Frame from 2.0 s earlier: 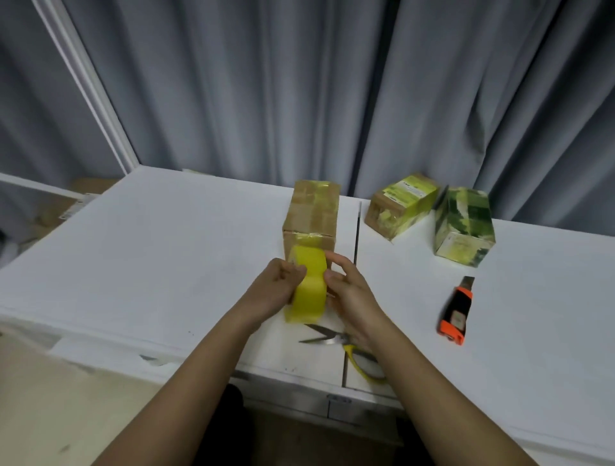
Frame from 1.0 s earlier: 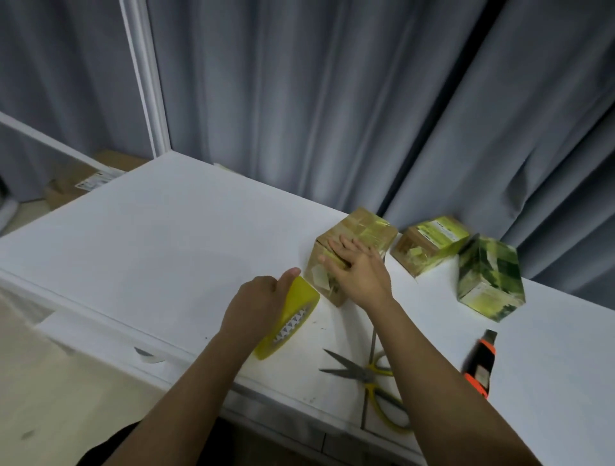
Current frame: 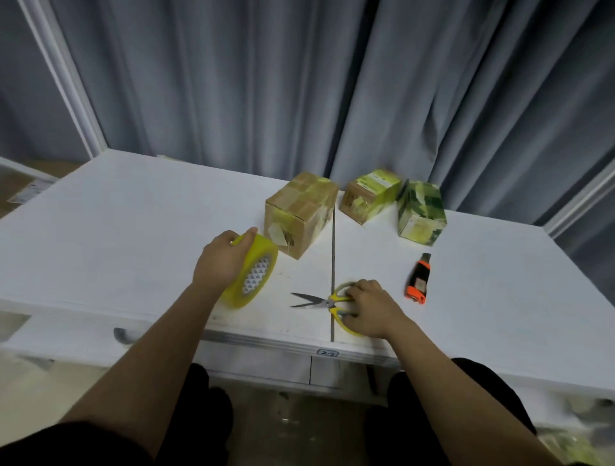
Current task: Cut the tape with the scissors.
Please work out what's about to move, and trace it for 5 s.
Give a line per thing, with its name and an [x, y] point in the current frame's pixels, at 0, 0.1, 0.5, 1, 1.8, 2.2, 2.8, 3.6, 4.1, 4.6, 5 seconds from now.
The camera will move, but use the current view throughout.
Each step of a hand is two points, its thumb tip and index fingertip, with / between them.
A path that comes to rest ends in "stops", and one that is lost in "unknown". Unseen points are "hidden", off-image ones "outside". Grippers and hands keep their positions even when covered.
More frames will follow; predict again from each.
yellow-handled scissors: [332, 304] [331, 305] [329, 279] [328, 268] [299, 248] [298, 251] [303, 254] [309, 271] [306, 273] [306, 273] [301, 270]
left hand: [251, 225]/[242, 241] [251, 225]/[241, 240] [251, 226]/[243, 243] [249, 226]/[241, 240] [249, 228]/[243, 239] [253, 229]/[253, 232] [257, 230]/[258, 234] [250, 229]/[252, 234] stops
right hand: [340, 314]/[345, 296] [339, 313]/[346, 298] [329, 281]/[337, 293] [318, 267]/[330, 274] [287, 249]/[300, 259] [288, 257]/[310, 253] [291, 261]/[311, 258] [303, 283]/[320, 274] [279, 214]/[274, 205] [284, 250]/[272, 203] [308, 262]/[312, 251]

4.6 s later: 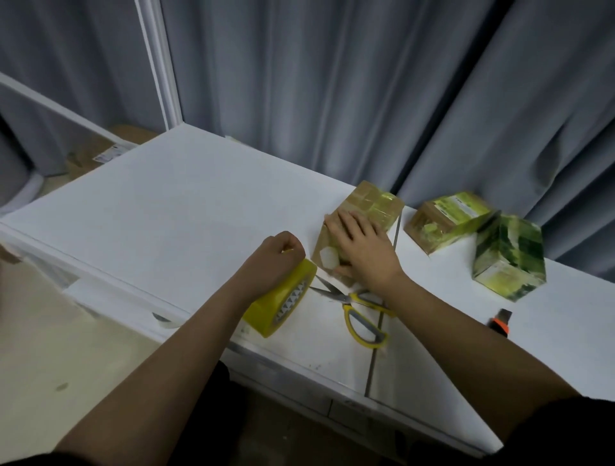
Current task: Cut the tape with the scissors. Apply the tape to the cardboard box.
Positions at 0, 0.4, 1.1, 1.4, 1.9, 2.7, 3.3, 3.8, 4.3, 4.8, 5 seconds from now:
yellow tape roll: [283, 298] [281, 297] [282, 296] [283, 298] [281, 296] [280, 309] [271, 318] [291, 253] [346, 275] [326, 237] [327, 236]
brown cardboard box: [357, 231] [360, 231] [360, 231] [360, 231] [360, 228] [383, 283] stops
yellow-handled scissors: [353, 306] [349, 302] [418, 312] [430, 305] stops
left hand: [300, 244]/[303, 251] [299, 244]/[301, 251] [300, 245]/[302, 251] [302, 245]/[302, 251] [298, 244]/[300, 250] [299, 266]/[301, 263] [293, 317]/[273, 271] [312, 244]/[277, 253] [354, 240]/[355, 248] [380, 208]/[343, 215] [365, 212]/[324, 213]
right hand: [334, 268]/[331, 214] [359, 291]/[366, 279] [423, 323]/[423, 323] [408, 260]/[416, 240] [350, 261]/[349, 221] [308, 261]/[306, 264] [307, 272]/[298, 275] [393, 207]/[390, 212] [450, 200]/[447, 210] [523, 199]/[527, 211] [498, 221]/[501, 234]

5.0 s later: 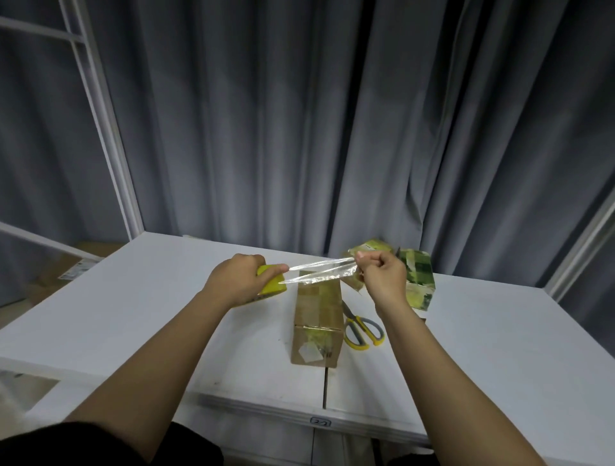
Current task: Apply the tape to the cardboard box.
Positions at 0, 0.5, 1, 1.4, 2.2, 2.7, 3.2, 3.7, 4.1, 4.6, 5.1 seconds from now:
yellow tape roll: [263, 284] [259, 305] [263, 308] [261, 309] [262, 311] [284, 328] [283, 326] [301, 331] [331, 314] [297, 280] [331, 332]
brown cardboard box: [318, 319] [318, 319] [318, 319] [318, 319] [314, 312] [306, 292] [307, 289] [309, 287] [296, 320] [286, 322] [291, 315]
left hand: [281, 263]/[260, 271] [276, 266]/[273, 280] [295, 286]/[273, 297] [295, 286]/[274, 294] [297, 288]/[274, 297] [293, 295]/[293, 306] [282, 295]/[287, 302] [282, 284]/[290, 266] [284, 288]/[279, 291] [298, 336]/[263, 293] [290, 335]/[266, 292]
right hand: [357, 252]/[359, 258] [357, 266]/[356, 270] [362, 284]/[362, 289] [360, 291]/[361, 297] [322, 300]/[334, 292] [321, 273]/[326, 264] [283, 323]/[287, 340] [322, 319]/[309, 327] [342, 274]/[338, 286] [291, 292]/[309, 264] [334, 325]/[331, 296]

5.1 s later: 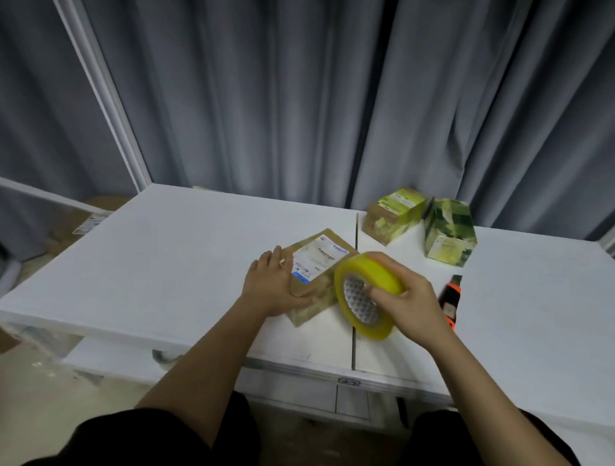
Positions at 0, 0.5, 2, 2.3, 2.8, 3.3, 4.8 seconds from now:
yellow tape roll: [367, 296] [376, 285] [339, 243] [383, 308] [371, 284] [330, 252] [336, 247]
brown cardboard box: [316, 274] [317, 287] [318, 290] [324, 279] [317, 288] [308, 293] [304, 285]
left hand: [317, 296]/[287, 248] [314, 263]/[305, 283] [323, 300]/[295, 256] [323, 295]/[295, 254] [309, 270]/[299, 273] [322, 309]/[282, 254] [294, 251]/[289, 250]
right hand: [369, 288]/[367, 256] [364, 268]/[374, 223] [346, 245]/[351, 194] [381, 299]/[374, 262] [361, 271]/[383, 223] [333, 263]/[348, 215] [324, 220]/[344, 209]

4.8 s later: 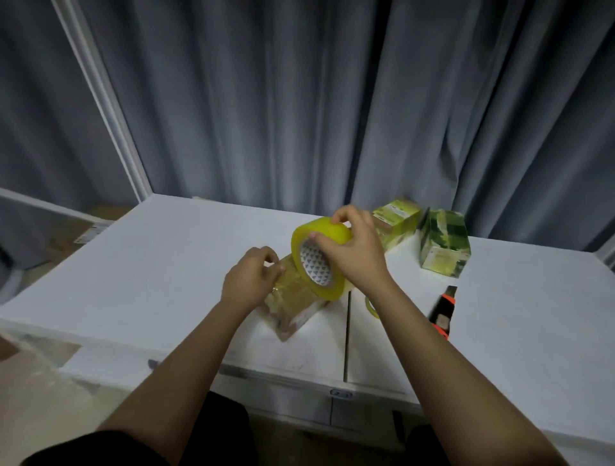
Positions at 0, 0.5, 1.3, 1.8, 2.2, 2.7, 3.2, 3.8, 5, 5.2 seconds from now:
yellow tape roll: [322, 258] [311, 246] [347, 298] [332, 284] [320, 272] [317, 254] [352, 320] [348, 320] [296, 229] [306, 234]
brown cardboard box: [293, 296] [302, 295] [300, 311] [289, 311] [299, 309] [302, 296] [309, 285] [308, 286] [293, 279] [290, 277]
left hand: [283, 263]/[279, 261] [301, 307]/[275, 265] [296, 288]/[286, 285] [298, 282]/[309, 273] [317, 330]/[285, 288] [309, 307]/[285, 265] [312, 310]/[287, 262] [312, 307]/[326, 265] [298, 283]/[262, 247] [293, 282]/[261, 245]
right hand: [311, 232]/[330, 221] [313, 254]/[313, 204] [343, 287]/[339, 249] [326, 269]/[320, 238] [309, 249]/[338, 237] [315, 263]/[329, 222] [351, 321]/[354, 282] [348, 327]/[355, 287] [293, 227]/[303, 189] [299, 221]/[308, 194]

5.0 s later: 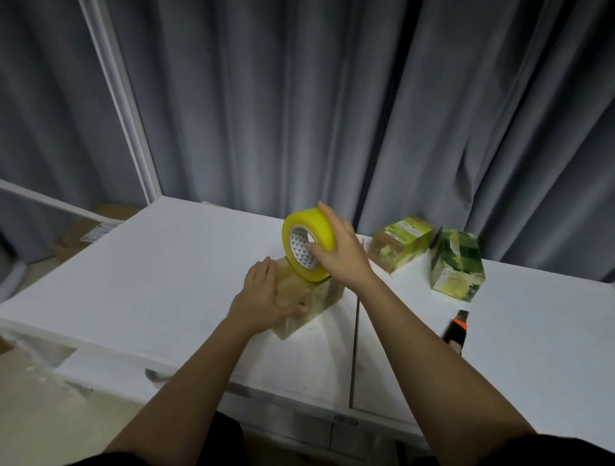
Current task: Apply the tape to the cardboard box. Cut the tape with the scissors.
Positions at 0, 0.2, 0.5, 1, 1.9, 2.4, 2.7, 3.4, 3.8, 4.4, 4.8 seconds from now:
yellow tape roll: [309, 245] [320, 251] [343, 304] [344, 340] [352, 338] [354, 338] [323, 331] [286, 298] [271, 325] [277, 323] [269, 325]
brown cardboard box: [303, 296] [300, 293] [304, 283] [308, 286] [303, 285] [320, 276] [328, 272] [325, 267] [322, 268] [328, 270] [328, 270]
yellow-handled scissors: [395, 334] [395, 334] [395, 334] [395, 334] [395, 334] [395, 334] [395, 334] hidden hidden [389, 315] [405, 324]
left hand: [308, 301]/[273, 260] [303, 299]/[272, 258] [304, 301]/[277, 257] [302, 301]/[297, 249] [311, 301]/[318, 265] [353, 316]/[352, 336] [312, 298]/[326, 317] [281, 253]/[281, 281] [275, 275]/[264, 305] [294, 277]/[280, 287] [285, 279]/[279, 282]
right hand: [307, 243]/[319, 205] [314, 238]/[325, 210] [336, 289]/[340, 263] [334, 324]/[331, 299] [327, 278]/[312, 259] [330, 277]/[326, 260] [343, 269]/[338, 258] [318, 253]/[329, 245] [317, 256]/[330, 240] [387, 321]/[397, 314] [389, 318]/[407, 332]

